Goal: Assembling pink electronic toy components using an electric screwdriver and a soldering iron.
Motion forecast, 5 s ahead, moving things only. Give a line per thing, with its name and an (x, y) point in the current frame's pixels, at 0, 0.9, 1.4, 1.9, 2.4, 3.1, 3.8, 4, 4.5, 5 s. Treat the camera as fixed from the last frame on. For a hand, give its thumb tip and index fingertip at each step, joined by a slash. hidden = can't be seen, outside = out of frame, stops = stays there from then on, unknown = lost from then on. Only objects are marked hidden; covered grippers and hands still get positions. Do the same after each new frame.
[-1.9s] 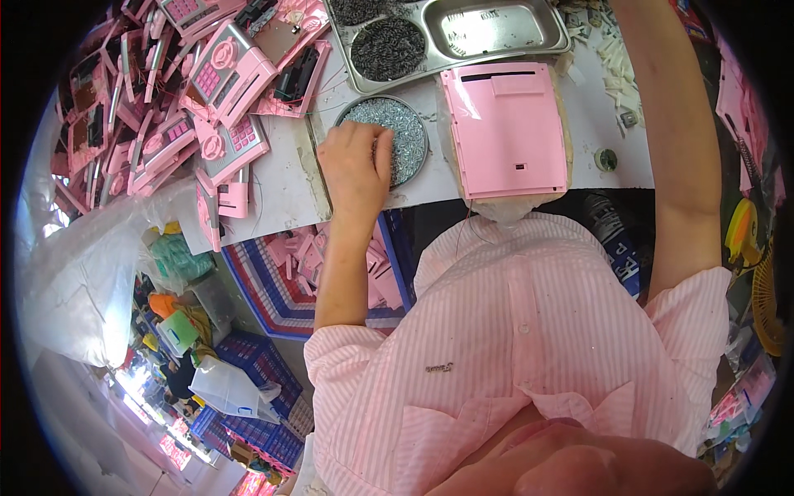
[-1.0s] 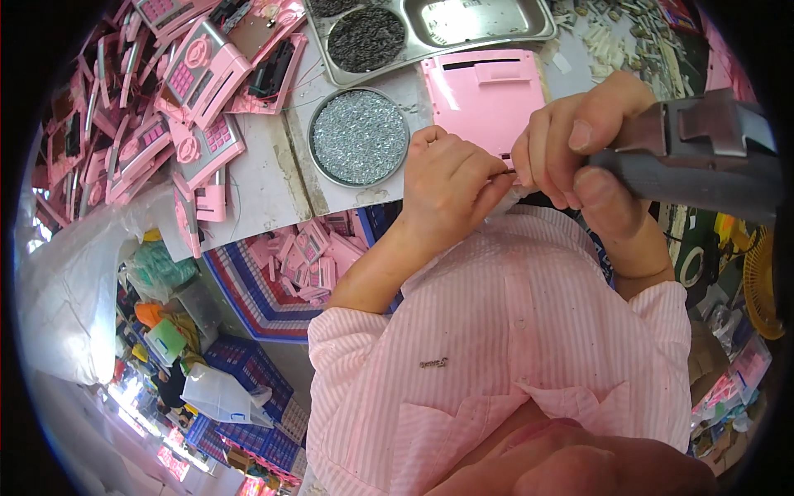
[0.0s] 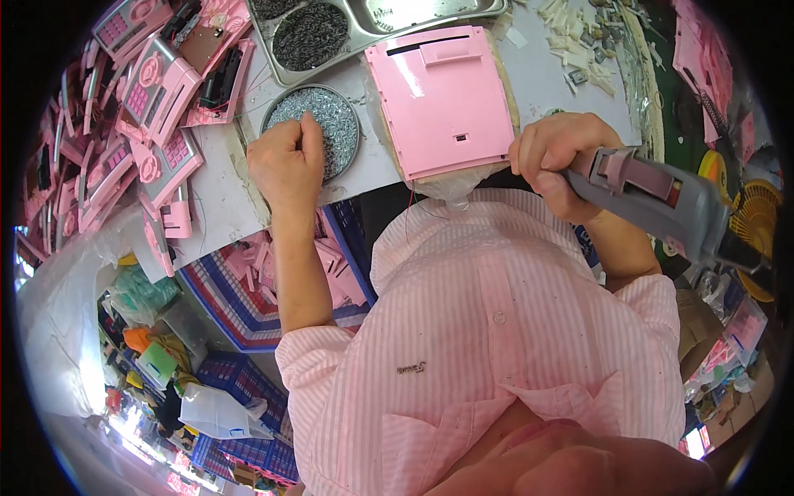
gray electric screwdriver: (651, 198) (669, 136) (672, 106) (642, 73) (686, 84) outside outside outside outside outside
left hand: (311, 121)/(302, 139) (335, 126)/(325, 117) (292, 115)/(283, 135) (444, 127)/(446, 118) (485, 118)/(482, 111) (314, 122)/(308, 121) (415, 125)/(400, 117) (414, 122)/(399, 117) (351, 121)/(345, 117) (396, 134)/(392, 125)
right hand: (529, 184)/(550, 159) (614, 166)/(601, 111) (587, 99)/(583, 64) (536, 74)/(541, 54) (595, 100)/(587, 47) outside (407, 69)/(377, 19) (368, 57)/(361, 10) (403, 0)/outside outside

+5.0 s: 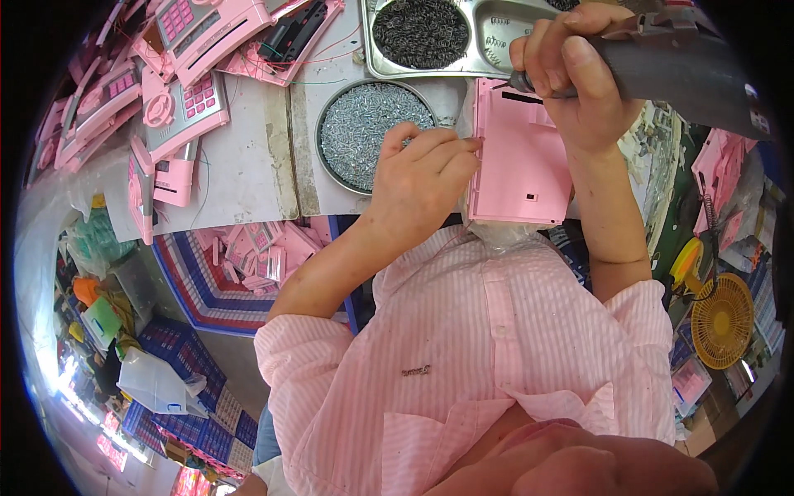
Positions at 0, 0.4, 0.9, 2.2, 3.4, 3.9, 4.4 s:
gray electric screwdriver: (670, 68) (622, 52) (694, 166) (697, 256) (695, 260) (697, 186) (712, 54)
pink toy panel with closed back cover: (521, 154) (521, 154) (521, 154) (521, 154) (543, 171) (238, 272) hidden
left hand: (471, 168)/(475, 161) (468, 170)/(473, 164) (487, 149)/(480, 143) (481, 189)/(486, 184) (576, 135)/(588, 114) (242, 295)/(237, 286) (185, 71)/(173, 87)
right hand: (567, 43)/(575, 25) (487, 52)/(511, 44) (621, 176)/(603, 109) (642, 274)/(634, 214) (741, 268)/(737, 217) unknown

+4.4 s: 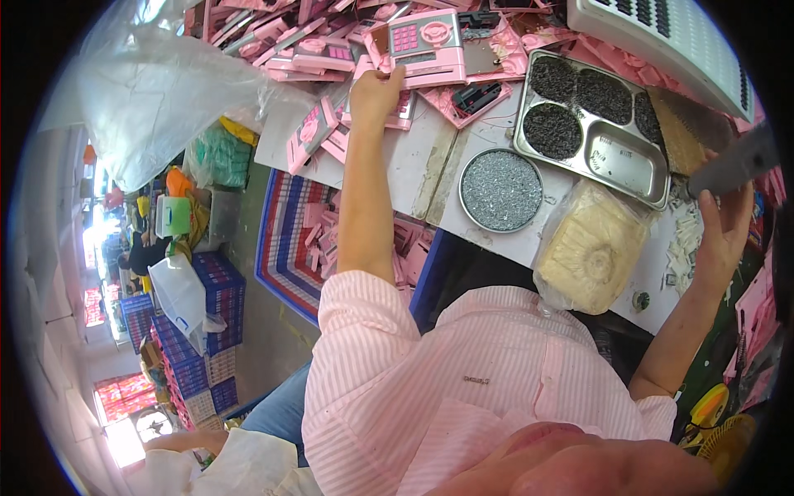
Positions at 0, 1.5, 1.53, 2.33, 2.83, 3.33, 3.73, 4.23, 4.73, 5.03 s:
pink toy keypad panel with exposed circuit board: (422, 50) (598, 240) (598, 243) stops
left hand: (400, 74)/(384, 79) (552, 289)/(567, 282) (555, 290)/(568, 284) (568, 298)/(597, 282) (572, 307)/(586, 297) (572, 317)/(590, 308) (569, 316)/(589, 308) (575, 316)/(593, 307) (560, 303)/(575, 298) (563, 297)/(571, 291)
right hand: (713, 192)/(737, 160) (617, 253)/(651, 220) (617, 256)/(649, 220) (642, 213)/(649, 206) (669, 287)/(672, 282) (597, 312)/(605, 283) (592, 321)/(605, 286) (587, 322)/(604, 282) (589, 317)/(593, 299) (586, 320)/(588, 293)

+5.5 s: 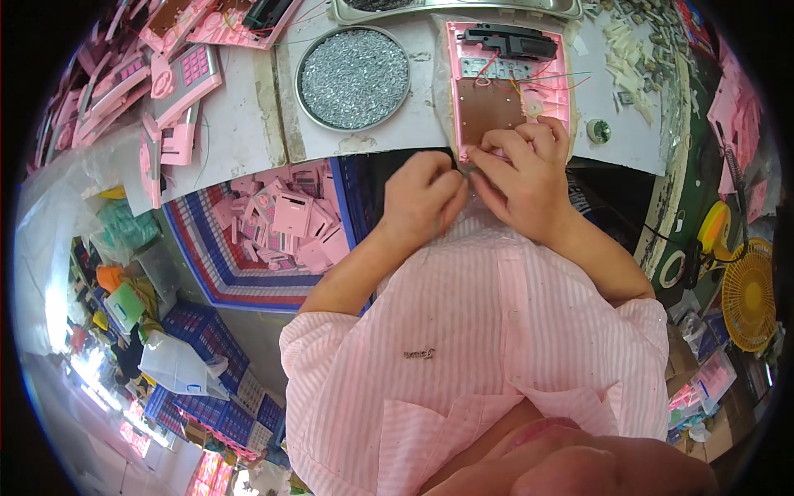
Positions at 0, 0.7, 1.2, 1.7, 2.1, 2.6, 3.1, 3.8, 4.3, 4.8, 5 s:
left hand: (458, 182)/(456, 179) (481, 198)/(476, 194) (448, 202)/(442, 195) (468, 172)/(469, 158) (468, 173)/(481, 159) (463, 180)/(484, 162) (475, 176)/(460, 171) (470, 182)/(466, 170) (463, 179)/(482, 160) stops
right hand: (478, 173)/(476, 157) (514, 173)/(510, 154) (477, 173)/(473, 156) (526, 167)/(536, 144) (533, 171)/(535, 159) (601, 111)/(597, 87) unknown

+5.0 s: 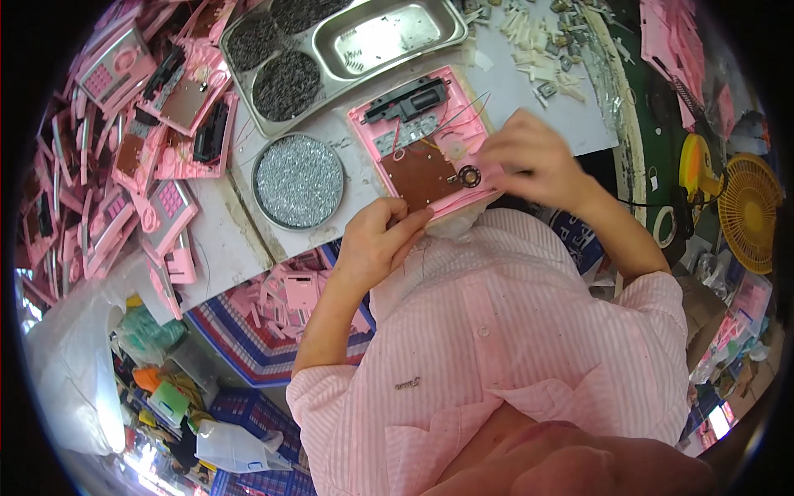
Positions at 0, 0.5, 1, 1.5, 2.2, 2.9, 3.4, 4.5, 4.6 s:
white plastic latch: hidden hidden (555, 54) (425, 175) (489, 215) (573, 132) (571, 134) (477, 146) (476, 147)
left hand: (420, 232)/(428, 214) (393, 169)/(399, 149) (345, 27)/(333, 21) (352, 159)/(348, 150) (458, 225)/(451, 209) (455, 157)/(441, 149) (446, 145)/(434, 146) (452, 191)/(450, 183) (451, 192)/(450, 185)
right hand: (500, 165)/(494, 148) (543, 67)/(548, 56) (532, 59)/(537, 45) (442, 195)/(432, 173) (502, 229)/(484, 201) (581, 151)/(557, 118) (575, 153)/(556, 116) (506, 148)/(491, 127) (504, 149)/(490, 129)

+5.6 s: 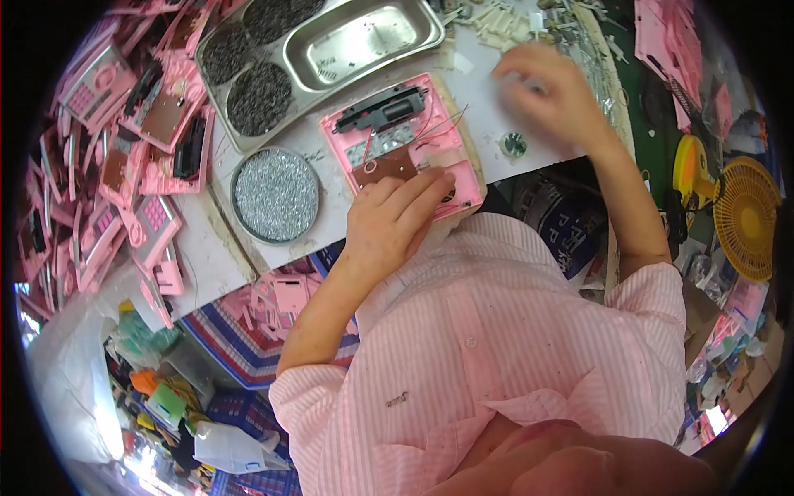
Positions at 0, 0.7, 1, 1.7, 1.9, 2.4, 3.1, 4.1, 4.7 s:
pink toy keypad panel with exposed circuit board: (402, 149) (417, 167) stops
small silver motor: (533, 86) (446, 104) (443, 105) (467, 141) (524, 126) (528, 127) (532, 134) (531, 140) (524, 157)
left hand: (429, 211)/(448, 177) (430, 114)/(422, 106) (432, 126)/(429, 113) (452, 143)/(455, 150) (423, 45)/(413, 44) outside outside (392, 216)/(390, 203) (450, 216)/(436, 181)
right hand: (512, 100)/(498, 82) (459, 119)/(446, 88) (451, 124)/(442, 96) (484, 166)/(471, 118) (517, 155)/(507, 106) (527, 153)/(516, 108) (526, 160)/(523, 114) (538, 156)/(527, 129) (518, 181)/(507, 139)

